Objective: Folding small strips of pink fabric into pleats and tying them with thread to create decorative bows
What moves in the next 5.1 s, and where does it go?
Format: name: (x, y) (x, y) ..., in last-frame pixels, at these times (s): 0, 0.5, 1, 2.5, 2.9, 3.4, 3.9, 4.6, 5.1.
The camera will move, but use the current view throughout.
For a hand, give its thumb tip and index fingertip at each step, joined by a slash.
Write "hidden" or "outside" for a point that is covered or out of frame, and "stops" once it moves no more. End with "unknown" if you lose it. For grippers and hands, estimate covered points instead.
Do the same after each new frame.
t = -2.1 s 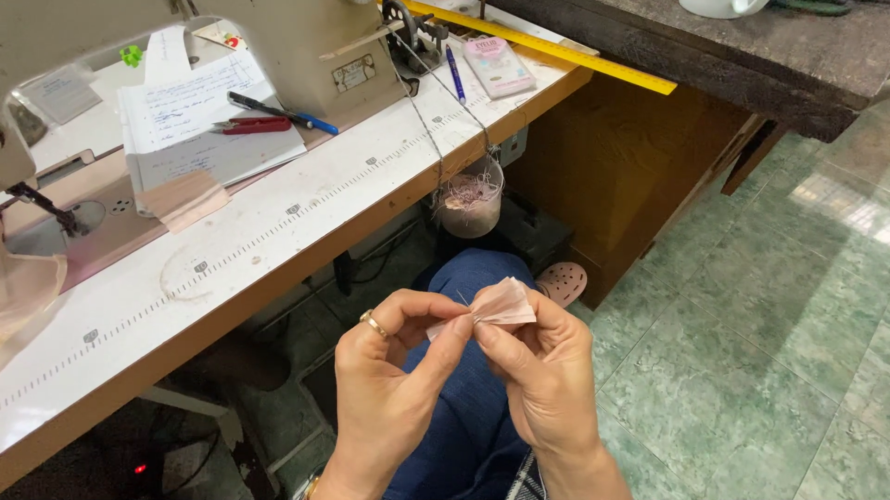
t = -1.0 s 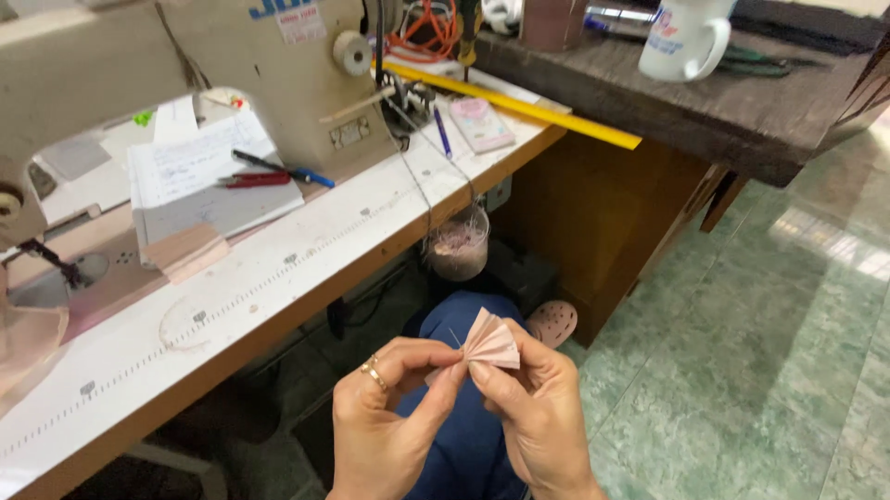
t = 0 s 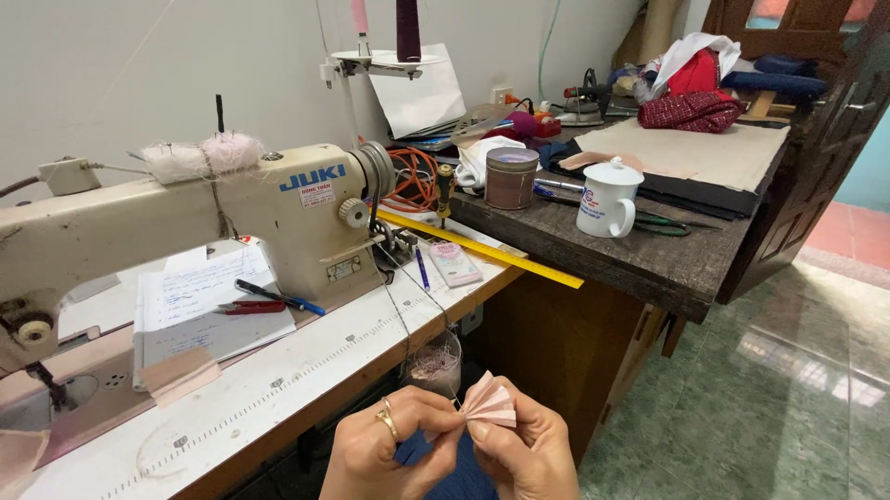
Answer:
pink pleated fabric bow: (484, 404) (460, 422) (455, 464) (449, 489) (451, 490) (462, 486) (461, 487) (437, 463) outside
sewing needle with thread: (456, 403) (431, 416) (436, 460) (447, 482) (445, 479) (444, 481) (444, 483) (419, 461) (444, 495)
left hand: (465, 426)/(460, 425) (437, 449)/(435, 446) (436, 483)/(434, 478) outside/(435, 482) outside/(435, 490) (439, 489)/(438, 484) (438, 496)/(438, 489) (414, 468)/(411, 472) outside
right hand: (470, 423)/(467, 417) (460, 455)/(457, 433) (458, 498)/(452, 436) (452, 491)/(457, 485) (453, 491)/(458, 489) (450, 490)/(455, 486) (450, 494)/(453, 489) (493, 496)/(463, 441) (443, 486)/(447, 487)

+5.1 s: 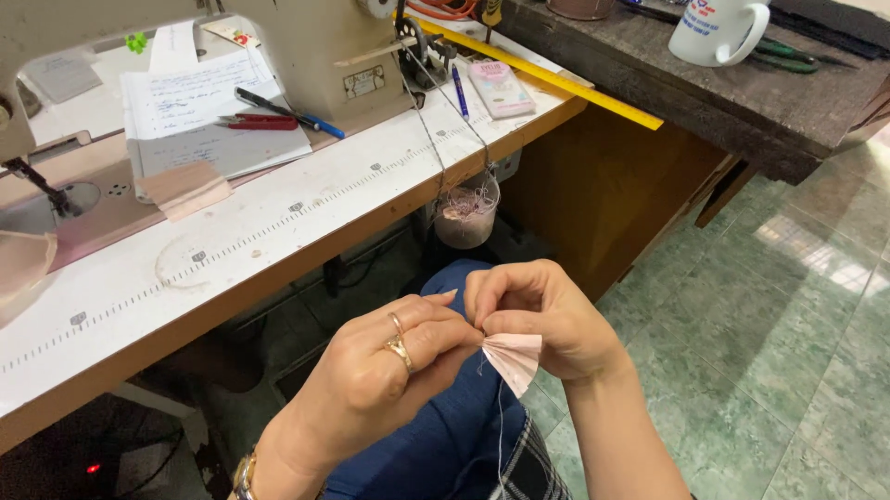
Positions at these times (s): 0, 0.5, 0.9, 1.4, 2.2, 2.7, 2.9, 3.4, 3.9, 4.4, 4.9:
pink pleated fabric bow: (508, 356) (474, 326) (420, 281) (395, 277) (442, 289) (444, 293) (445, 293) (449, 296) (456, 300) (460, 306) (438, 311)
sewing needle with thread: (483, 335) (513, 249) (643, 252) (691, 256) (440, 319) (442, 321) (443, 320) (443, 323) (447, 324) (448, 328) (440, 334)
left hand: (473, 349)/(477, 342) (445, 330)/(446, 329) (398, 305)/(402, 304) (377, 301)/(379, 296) (423, 310)/(420, 307) (421, 315)/(418, 310) (423, 316)/(420, 311) (428, 318)/(421, 318) (434, 330)/(428, 321) (435, 332)/(430, 331) (416, 341)/(410, 336)
right hand: (482, 326)/(486, 327) (534, 226)/(513, 222) (677, 202)/(689, 219) (732, 208)/(735, 223) (452, 341)/(448, 336) (455, 342)/(455, 333) (456, 344)/(457, 333) (455, 343)/(454, 335) (457, 340)/(449, 320) (455, 338)/(447, 321) (448, 350)/(449, 343)

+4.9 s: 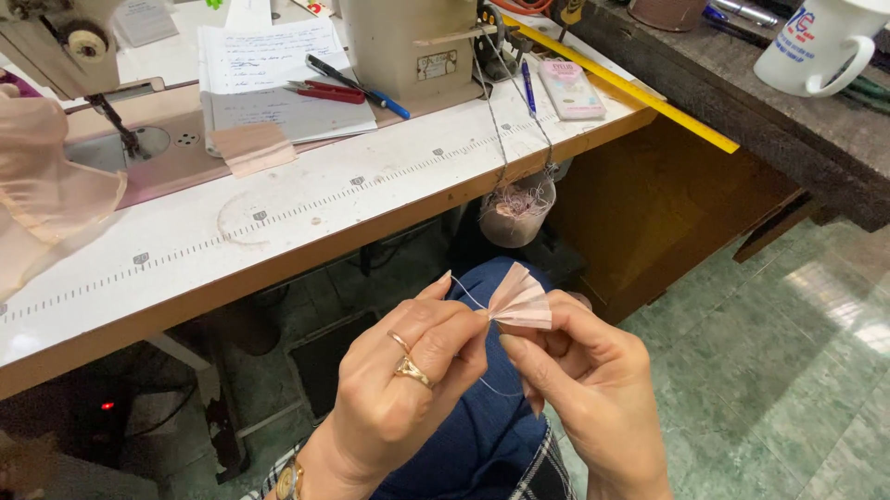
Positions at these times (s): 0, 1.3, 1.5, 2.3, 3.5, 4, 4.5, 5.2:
pink pleated fabric bow: (515, 301) (486, 291) (448, 268) (465, 158) hidden hidden hidden outside
sewing needle with thread: (498, 326) (450, 312) (439, 309) hidden hidden hidden hidden hidden
left hand: (487, 328)/(482, 322) (458, 325)/(453, 318) (419, 291)/(408, 291) (451, 164)/(453, 156) unknown
right hand: (505, 343)/(506, 337) (501, 366)/(496, 316) (575, 350)/(538, 283) outside outside outside outside outside

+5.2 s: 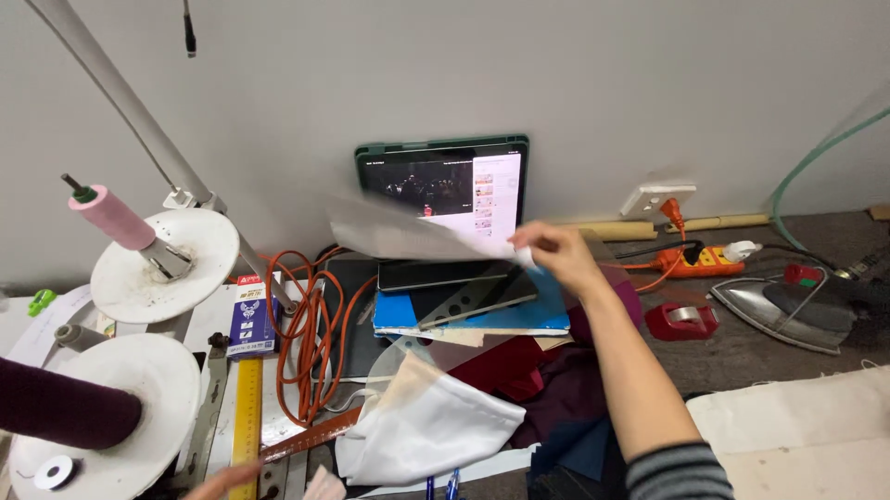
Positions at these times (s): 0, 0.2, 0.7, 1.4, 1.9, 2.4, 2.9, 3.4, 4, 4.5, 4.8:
pink pleated fabric bow: (325, 485) (337, 457) (381, 445) (332, 436) (310, 400) (310, 470) outside outside outside outside outside
white paper sheet with one printed side: (421, 233) (454, 324) (452, 361) (437, 377) (430, 299) (439, 189) (444, 212) (444, 212) (444, 212) (444, 212) hidden
left hand: (300, 497)/(241, 416) (318, 489)/(299, 450) (366, 469)/(365, 469) (324, 463)/(320, 454) (306, 429)/(305, 417) outside/(298, 498) outside outside outside outside outside
right hand: (519, 252)/(518, 248) (537, 276)/(535, 278) (531, 289)/(527, 281) (468, 260)/(459, 218) (502, 262)/(500, 248) (509, 195)/(511, 191) (550, 219)/(572, 207) outside outside outside outside

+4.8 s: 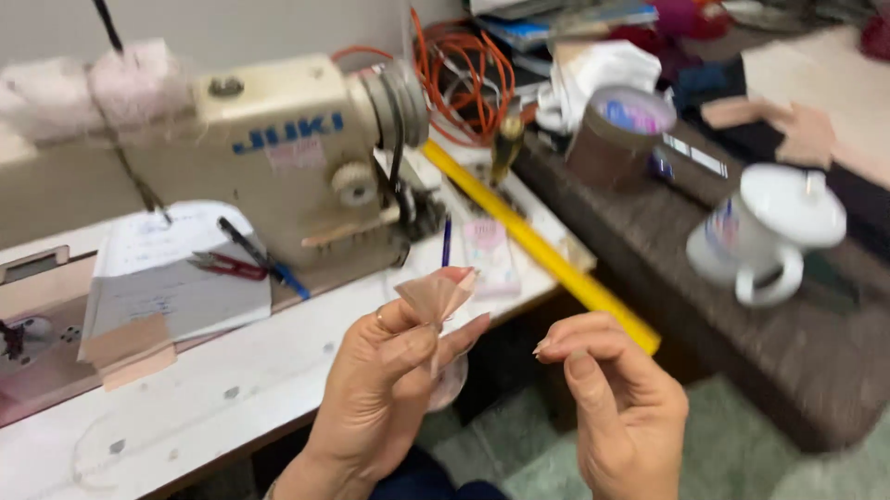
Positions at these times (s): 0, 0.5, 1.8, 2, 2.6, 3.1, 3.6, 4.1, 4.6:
pink pleated fabric bow: (435, 300) outside outside outside outside outside outside outside outside
left hand: (433, 331)/(457, 311) outside outside outside outside outside outside outside outside
right hand: (578, 352)/(551, 362) outside outside outside outside outside outside outside outside

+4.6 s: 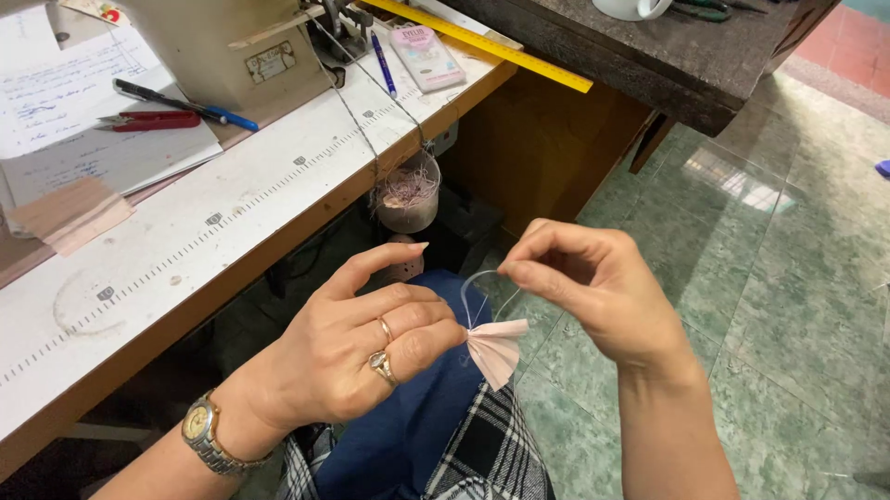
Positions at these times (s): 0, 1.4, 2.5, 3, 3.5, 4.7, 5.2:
pink pleated fabric bow: (494, 347) (441, 283) (498, 375) (494, 390) (480, 383) (459, 397) (461, 365)
sewing needle with thread: (501, 271) (409, 255) (482, 326) (469, 355) (599, 238) hidden hidden
left hand: (434, 339)/(461, 331) (391, 274)/(391, 284) (448, 351)/(455, 345) (455, 359)/(455, 358) (442, 354)/(439, 357) (432, 356)/(456, 364) (455, 359)/(466, 348)
right hand: (510, 270)/(509, 276) (433, 424)/(402, 371) (516, 314)/(509, 308) (476, 335)/(483, 345) (633, 184)/(627, 182) (464, 372)/(456, 380) (468, 370)/(466, 378)

